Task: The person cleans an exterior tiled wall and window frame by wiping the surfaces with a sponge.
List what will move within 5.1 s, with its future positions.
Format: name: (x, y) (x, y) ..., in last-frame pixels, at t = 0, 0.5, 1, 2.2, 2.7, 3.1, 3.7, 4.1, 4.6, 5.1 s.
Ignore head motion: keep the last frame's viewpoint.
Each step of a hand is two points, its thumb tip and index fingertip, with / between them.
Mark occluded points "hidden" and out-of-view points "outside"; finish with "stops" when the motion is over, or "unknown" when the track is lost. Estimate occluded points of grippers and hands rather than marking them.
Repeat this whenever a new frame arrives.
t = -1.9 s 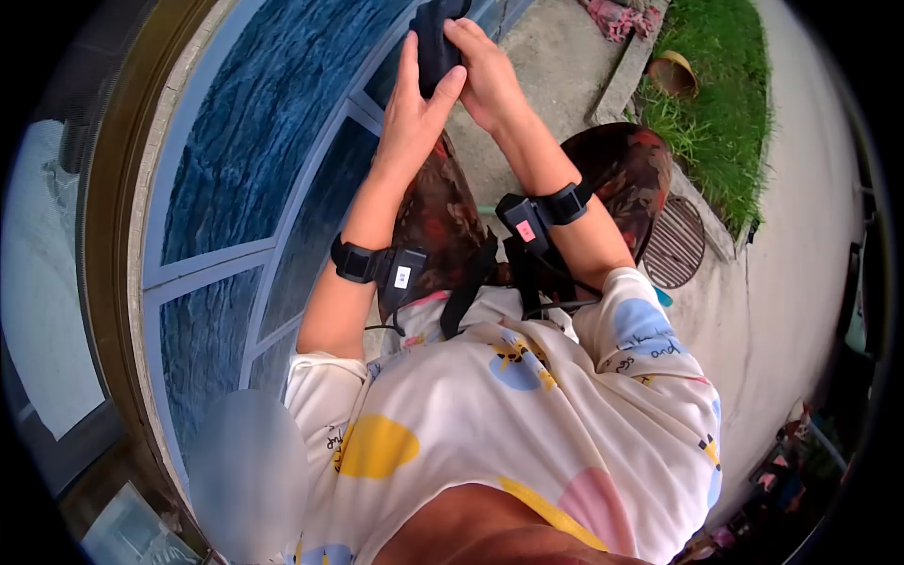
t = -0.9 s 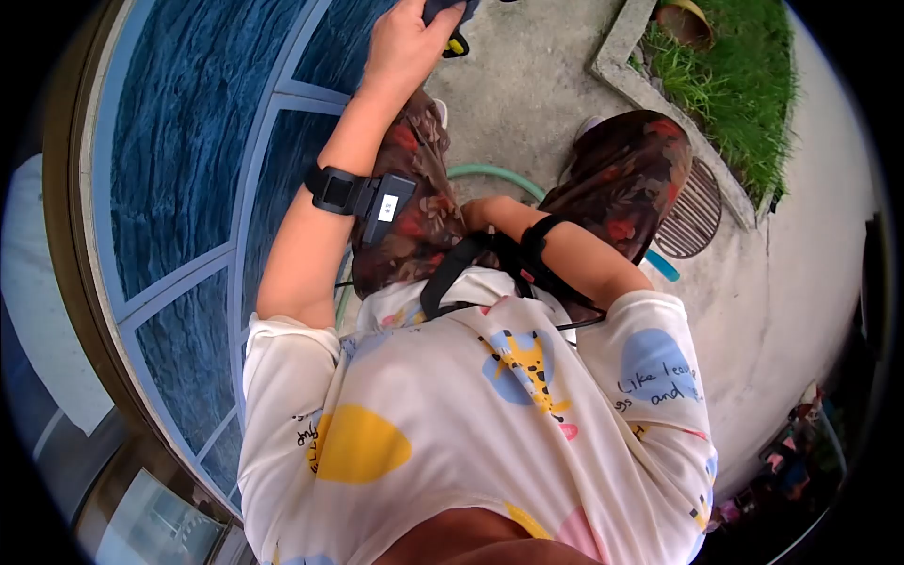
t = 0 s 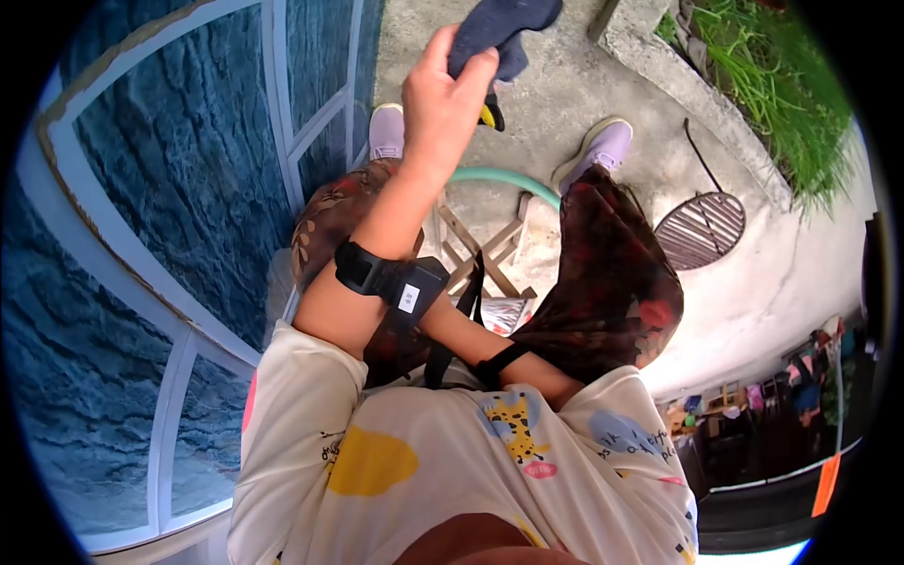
dark blue and yellow cleaning cloth: (493, 34) (459, 164) (439, 246) (400, 384) (433, 362) (423, 360) (428, 356) (420, 346) (424, 346) (416, 326)
folding wooden stool: (483, 268) (479, 286) (498, 290) (515, 335) (534, 324) (529, 324) (517, 326) (521, 321) (516, 323) (508, 320)
left hand: (491, 53)/(484, 38) (455, 179)/(447, 166) (437, 268)/(428, 243) (402, 396)/(398, 383) (432, 374)/(426, 361) (423, 371)/(416, 355) (426, 369)/(421, 356) (419, 357)/(415, 344) (425, 359)/(421, 349) (415, 337)/(411, 325)
right hand: (401, 301)/(401, 289) (417, 288)/(403, 277) (469, 338)/(466, 335) (508, 354)/(513, 352) (523, 344)/(524, 343) (525, 335)/(525, 333) (516, 341)/(514, 339) (506, 346)/(505, 344) (517, 343)/(517, 342) (464, 304)/(464, 286)

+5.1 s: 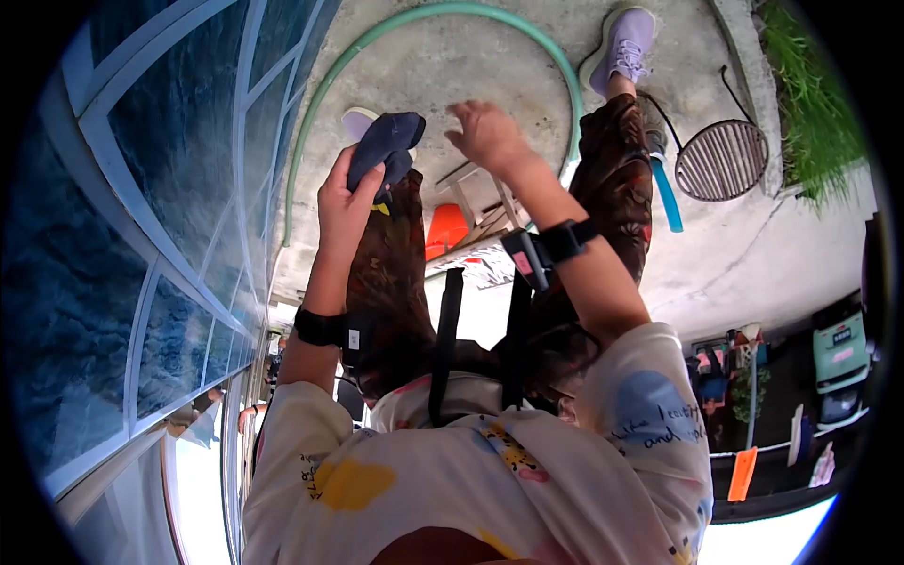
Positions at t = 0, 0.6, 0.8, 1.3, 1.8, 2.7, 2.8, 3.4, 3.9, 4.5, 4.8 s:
dark blue and yellow cleaning cloth: (386, 145) outside outside (358, 108) (421, 161) (540, 213) (542, 220) (537, 279) (730, 362) (353, 204) (99, 349)
red plastic basin: (446, 230) (446, 230) (446, 230) (446, 230) (446, 230) (458, 237) (460, 239) (481, 242) (487, 238) (424, 329) hidden
left hand: (380, 163)/(374, 146) outside outside (400, 147)/(392, 102) (330, 325)/(319, 318) (426, 258)/(426, 249) (429, 260)/(429, 252) (470, 278)/(466, 270) (478, 271)/(477, 268) (334, 306)/(318, 310) (294, 324)/(270, 327)
right hand: (458, 140)/(461, 118) outside outside (397, 152)/(394, 113) (419, 179)/(389, 149) (550, 261)/(522, 219) (553, 273)/(527, 227) (541, 365)/(509, 296) (725, 432)/(743, 375) (368, 261)/(366, 199) (117, 350)/(85, 338)

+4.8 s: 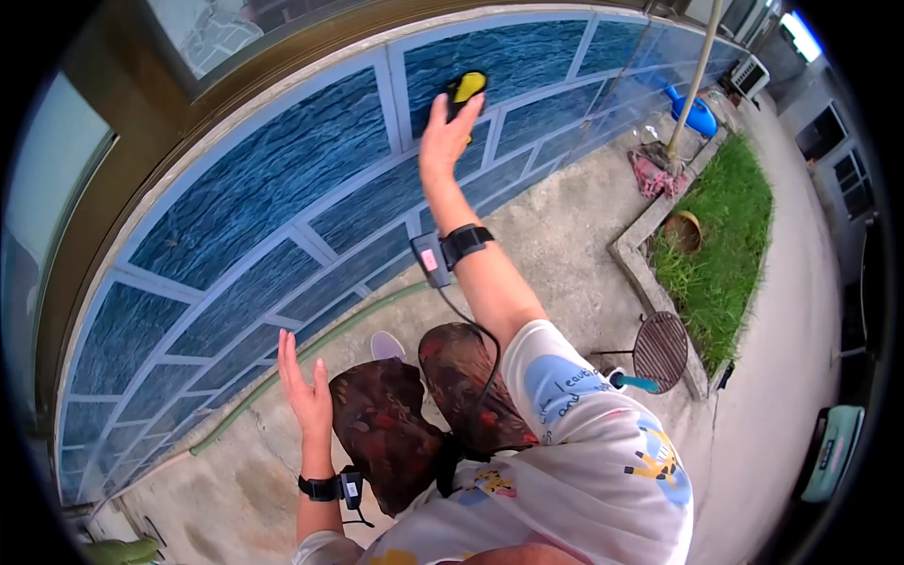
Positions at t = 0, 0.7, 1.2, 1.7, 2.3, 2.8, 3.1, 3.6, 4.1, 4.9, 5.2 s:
dark blue and yellow cleaning cloth: (459, 96) (469, 161) (567, 115) (545, 114) (573, 126) (487, 159) (535, 145) (528, 165) (419, 236) (504, 169) (458, 195)
left hand: (316, 361)/(291, 335) (387, 241)/(366, 218) (403, 234)/(390, 216) (434, 243)/(418, 224) (435, 242)/(419, 233) (451, 250)/(434, 233) (442, 246)/(424, 227) (444, 245)/(423, 231) (450, 252)/(430, 233) (453, 251)/(428, 231) (460, 253)/(436, 233)
right hand: (440, 104)/(473, 94) (455, 161)/(474, 156) (569, 109)/(561, 108) (543, 111)/(544, 114) (582, 114)/(571, 111) (488, 158)/(496, 153) (530, 141)/(530, 140) (531, 158)/(527, 160) (433, 217)/(419, 223) (488, 172)/(491, 171) (448, 200)/(460, 190)

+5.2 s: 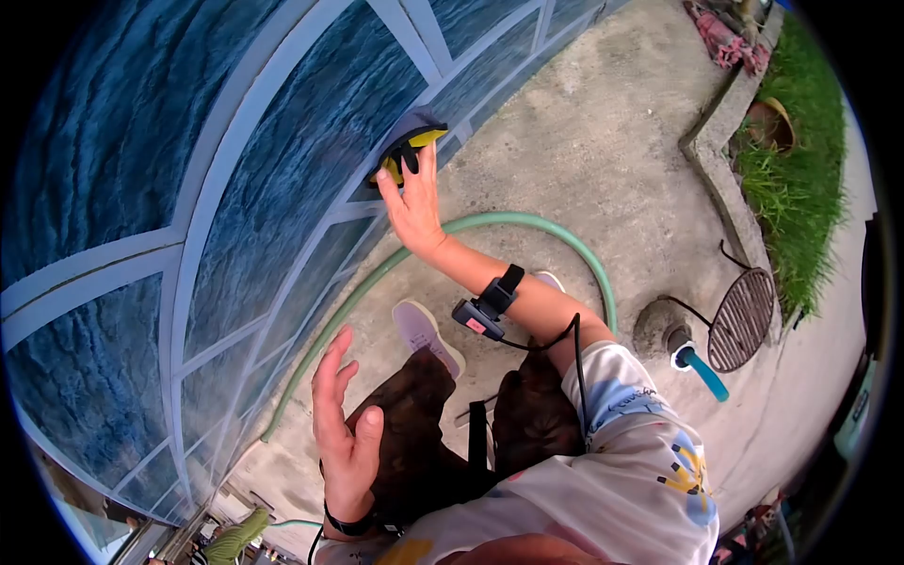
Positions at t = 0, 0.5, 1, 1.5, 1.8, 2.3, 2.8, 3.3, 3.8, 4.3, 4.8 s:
dark blue and yellow cleaning cloth: (405, 145) outside (518, 66) (528, 69) (415, 185) (387, 263) (346, 296) (358, 319) (333, 316) (373, 282) (495, 145)
left hand: (379, 408)/(334, 344) (372, 379)/(335, 325) (397, 391)/(354, 331) (397, 394)/(351, 330) (402, 394)/(355, 329) (348, 348)/(303, 309) (333, 335)/(333, 334) (343, 331)/(311, 309) (317, 329)/(312, 318) (342, 322)/(341, 300) (362, 339)/(361, 312)
right hand: (385, 166)/(409, 131) outside (528, 51)/(526, 52) (528, 60)/(516, 59) (419, 166)/(424, 174) (404, 217)/(368, 241) (373, 212)/(363, 241) (360, 335)/(343, 305) (380, 303)/(362, 260) (376, 305)/(345, 302) (483, 151)/(489, 142)

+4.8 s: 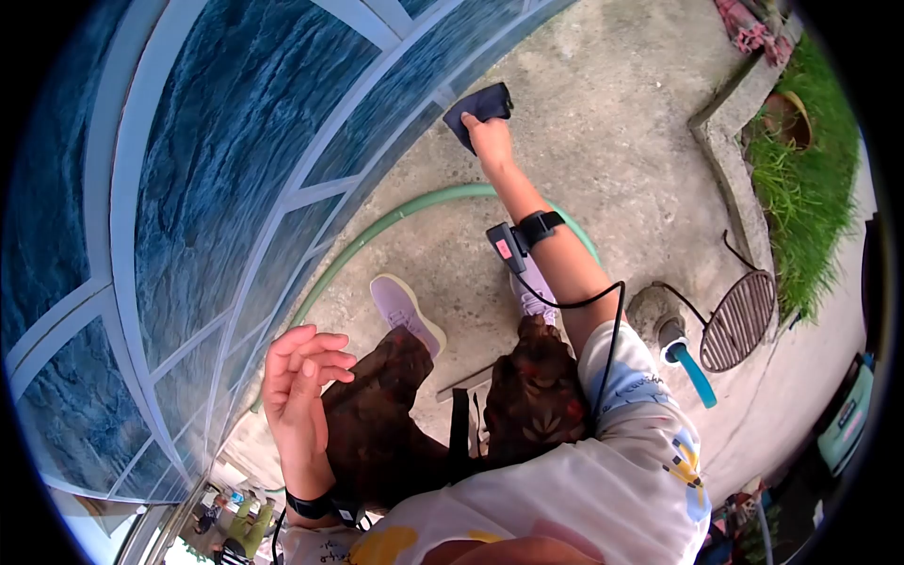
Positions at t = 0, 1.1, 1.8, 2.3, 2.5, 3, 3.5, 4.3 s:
dark blue and yellow cleaning cloth: (479, 112) outside (427, 123) (437, 113) (395, 155) (326, 237) (319, 265) (405, 117)
left hand: (307, 358)/(308, 324) (318, 316)/(314, 273) (314, 373)/(313, 339) (288, 416)/(274, 373) (285, 424)/(269, 381) (274, 438)/(260, 397) (284, 434)/(273, 397) (281, 442)/(269, 408)
right hand: (465, 119)/(473, 108) outside (444, 103)/(423, 105) (439, 104)/(418, 93) (401, 143)/(388, 141) (324, 230)/(319, 227) (315, 258)/(311, 252) (393, 117)/(393, 99)

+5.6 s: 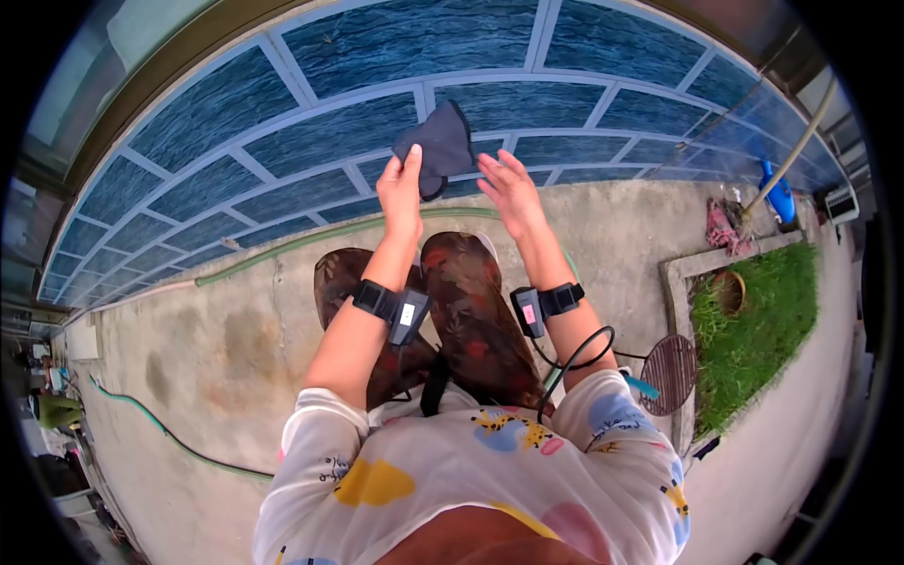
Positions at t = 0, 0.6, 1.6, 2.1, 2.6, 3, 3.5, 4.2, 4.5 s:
dark blue and yellow cleaning cloth: (439, 145) (540, 113) (546, 129) (555, 76) (379, 68) outside (345, 77) (148, 143) (143, 161)
left hand: (421, 146)/(427, 143) (346, 160)/(345, 150) (343, 166)/(344, 159) (343, 166)/(345, 157) (342, 168)/(344, 158) (341, 161)/(343, 151) (324, 170)/(324, 156) (317, 178)/(318, 166) (317, 187)/(318, 178)
right hand: (497, 164)/(498, 153) (529, 109)/(532, 107) (540, 115)/(537, 122) (537, 65)/(560, 73) (402, 72)/(370, 55) (419, 8)/outside (365, 77)/(331, 77) (160, 145)/(140, 153) (153, 162)/(138, 166)

